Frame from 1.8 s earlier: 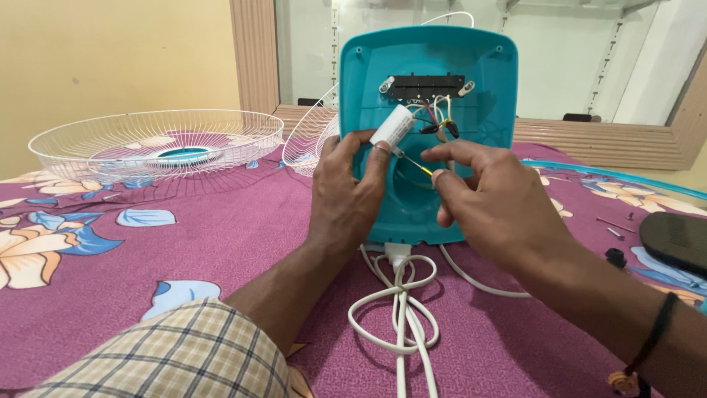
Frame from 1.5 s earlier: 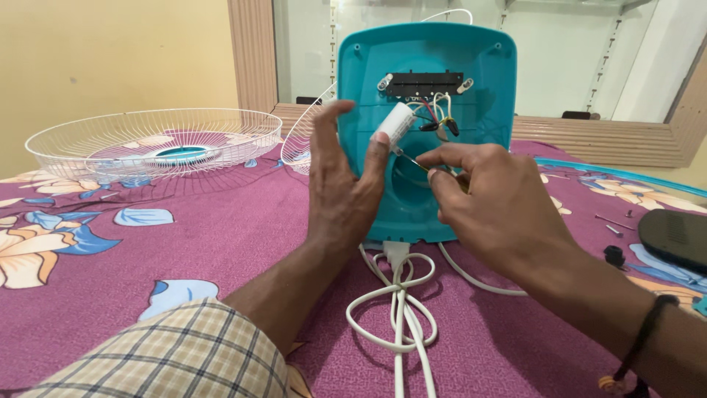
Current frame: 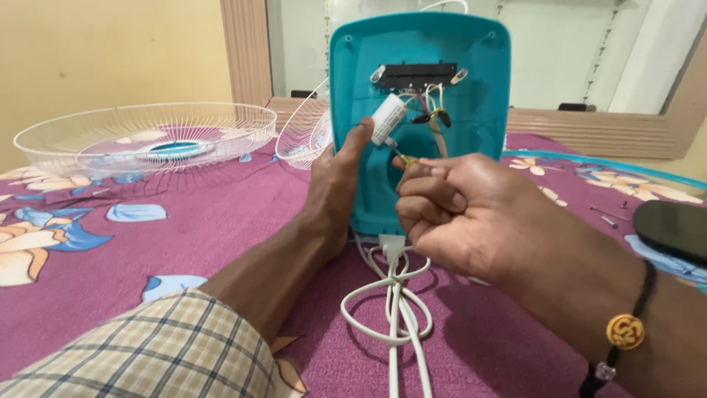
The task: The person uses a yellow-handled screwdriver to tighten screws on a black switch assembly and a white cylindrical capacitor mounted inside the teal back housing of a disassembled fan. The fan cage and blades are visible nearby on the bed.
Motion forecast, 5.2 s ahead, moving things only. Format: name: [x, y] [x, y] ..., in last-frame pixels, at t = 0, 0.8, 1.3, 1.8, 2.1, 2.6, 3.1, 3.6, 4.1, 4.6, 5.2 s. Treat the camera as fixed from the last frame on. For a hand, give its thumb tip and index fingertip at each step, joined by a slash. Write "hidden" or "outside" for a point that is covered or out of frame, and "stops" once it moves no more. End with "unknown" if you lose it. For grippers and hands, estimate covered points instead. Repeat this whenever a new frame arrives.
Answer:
yellow-handled screwdriver: [408, 161] [426, 157] [421, 159] [415, 158] [408, 154] [412, 165] [422, 168] [428, 157] [423, 159] stops
left hand: [366, 119]/[375, 143] [362, 125]/[370, 145] [362, 126]/[371, 144] [356, 110]/[369, 126] [365, 120]/[373, 138] [371, 124]/[373, 140] [362, 120]/[368, 139] [361, 110]/[374, 129] [356, 113]/[370, 134] [357, 115]/[367, 133] [358, 116]/[365, 135]
right hand: [421, 167]/[423, 164] [431, 164]/[432, 154] [431, 163]/[428, 153] [421, 162]/[418, 155] [421, 157]/[420, 169] [424, 162]/[405, 178] [442, 165]/[407, 172] [436, 169]/[433, 155] [429, 164]/[428, 154] [428, 163]/[428, 157] [431, 168]/[425, 163]

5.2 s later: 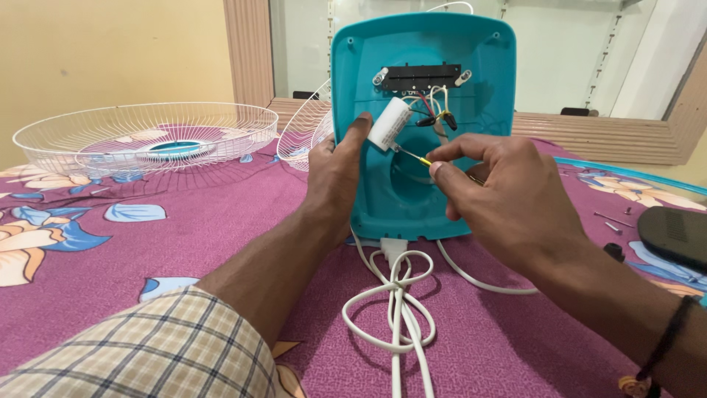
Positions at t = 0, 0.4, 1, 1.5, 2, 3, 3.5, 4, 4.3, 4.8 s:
yellow-handled screwdriver: [425, 161] [426, 164] [416, 158] [418, 168] [441, 174] [440, 165] [433, 165] [418, 160] [414, 166] [437, 178]
left hand: [365, 116]/[371, 135] [366, 117]/[373, 135] [367, 134]/[381, 144] [367, 130]/[379, 141] [363, 106]/[382, 127] [374, 116]/[382, 134] [371, 113]/[380, 128] [372, 116]/[382, 131] stops
right hand: [438, 169]/[432, 164] [439, 170]/[435, 165] [430, 161]/[430, 169] [430, 168]/[436, 179] [448, 159]/[448, 170] [436, 167]/[447, 171] [428, 167]/[432, 155] [431, 162]/[428, 163] [426, 174]/[425, 189] [449, 166]/[470, 186]

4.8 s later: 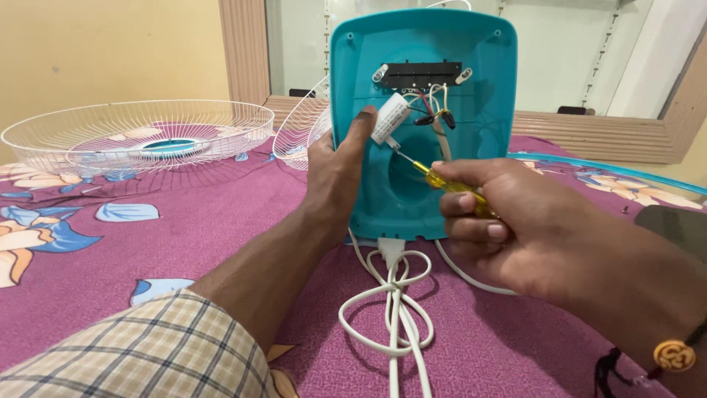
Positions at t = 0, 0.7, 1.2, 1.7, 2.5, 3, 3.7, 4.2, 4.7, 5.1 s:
yellow-handled screwdriver: [432, 177] [435, 158] [430, 163] [413, 152] [424, 173] [439, 147] [438, 156] [436, 154] [417, 149] [419, 154]
right hand: [444, 165]/[465, 185] [438, 161]/[444, 165] [440, 169]/[446, 175] [425, 154]/[421, 157] [447, 165]/[413, 181] [459, 157]/[447, 152] [442, 167]/[433, 151] [448, 167]/[441, 153] [435, 155]/[432, 155] [429, 152]/[427, 168]

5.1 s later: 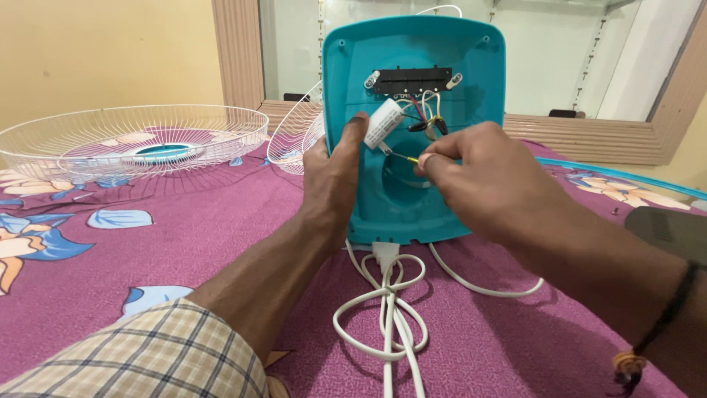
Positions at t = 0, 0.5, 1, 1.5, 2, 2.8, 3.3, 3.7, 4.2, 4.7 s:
yellow-handled screwdriver: [413, 160] [428, 175] [429, 164] [423, 167] [418, 166] [398, 159] [412, 162] [430, 176] [423, 167] [419, 167]
right hand: [424, 159]/[422, 174] [439, 165]/[419, 188] [441, 167]/[435, 187] [433, 173]/[426, 161] [426, 168]/[426, 157] [414, 161]/[405, 161] [423, 157]/[407, 161] [438, 155]/[418, 161] [430, 170]/[424, 166] [425, 166]/[417, 156]

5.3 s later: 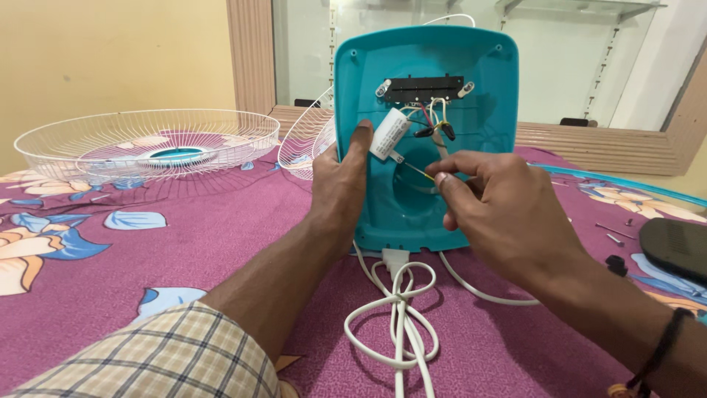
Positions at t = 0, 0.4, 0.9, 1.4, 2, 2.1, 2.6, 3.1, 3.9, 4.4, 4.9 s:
yellow-handled screwdriver: [430, 177] [427, 175] [426, 176] [427, 176] [423, 173] [421, 171] [409, 170] [419, 176] [435, 171] [439, 176] [419, 168]
right hand: [439, 174]/[432, 173] [440, 176]/[429, 170] [434, 173]/[430, 170] [439, 178]/[431, 170] [436, 167]/[431, 165] [434, 167]/[427, 169] [417, 176]/[425, 182] [429, 162]/[433, 176] [441, 184]/[439, 176] [445, 186]/[439, 170] [441, 174]/[425, 171]

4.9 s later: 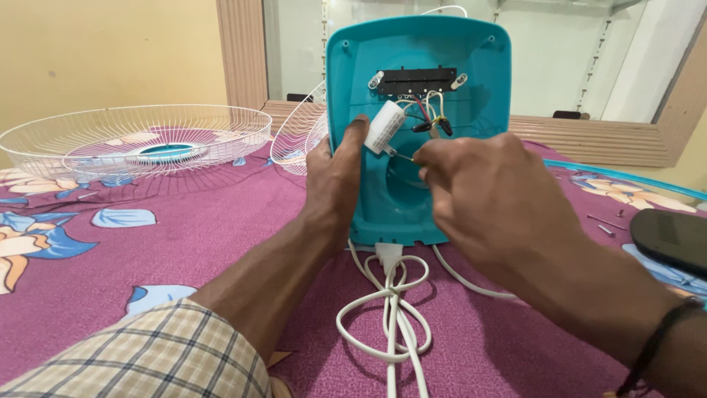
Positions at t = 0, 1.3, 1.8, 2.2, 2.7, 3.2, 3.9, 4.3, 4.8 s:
yellow-handled screwdriver: [411, 159] [438, 183] [442, 162] [438, 168] [427, 164] [416, 164] [419, 177] [450, 175] [432, 174]
right hand: [433, 166]/[418, 163] [453, 171]/[449, 188] [432, 168]/[432, 154] [431, 177]/[426, 159] [434, 172]/[432, 162] [429, 168]/[421, 158] [438, 173]/[406, 186] [455, 171]/[439, 186] [436, 183]/[423, 151]

